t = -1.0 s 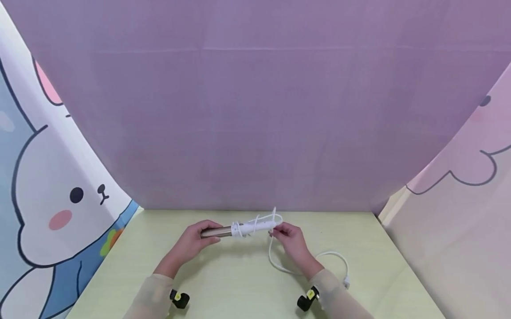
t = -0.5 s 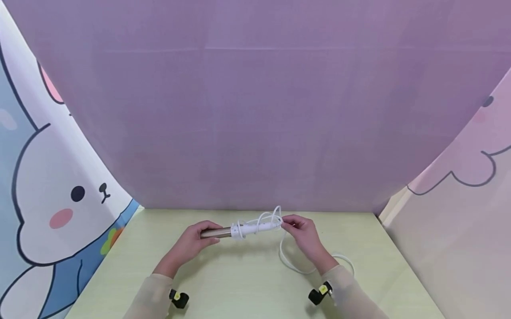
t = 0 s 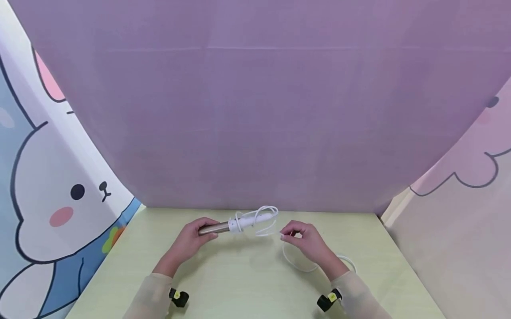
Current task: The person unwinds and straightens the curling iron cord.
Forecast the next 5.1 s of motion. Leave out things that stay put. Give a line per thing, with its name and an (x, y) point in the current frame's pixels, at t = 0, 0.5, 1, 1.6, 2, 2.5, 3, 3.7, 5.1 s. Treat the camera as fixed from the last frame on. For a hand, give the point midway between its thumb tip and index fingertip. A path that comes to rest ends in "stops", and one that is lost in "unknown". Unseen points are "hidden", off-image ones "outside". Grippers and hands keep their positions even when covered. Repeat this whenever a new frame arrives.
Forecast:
right hand: (279, 237) (281, 247) (284, 237) (288, 225) (291, 228) (288, 230) (279, 220) (281, 213) (277, 245)

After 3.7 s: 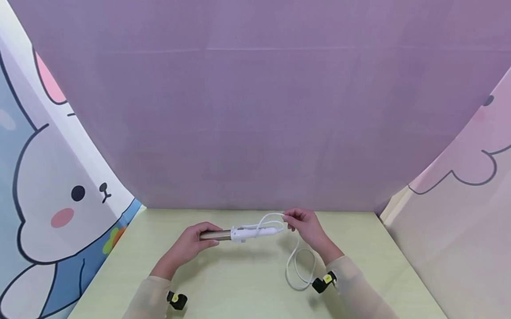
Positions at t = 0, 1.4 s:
right hand: (282, 218) (277, 249)

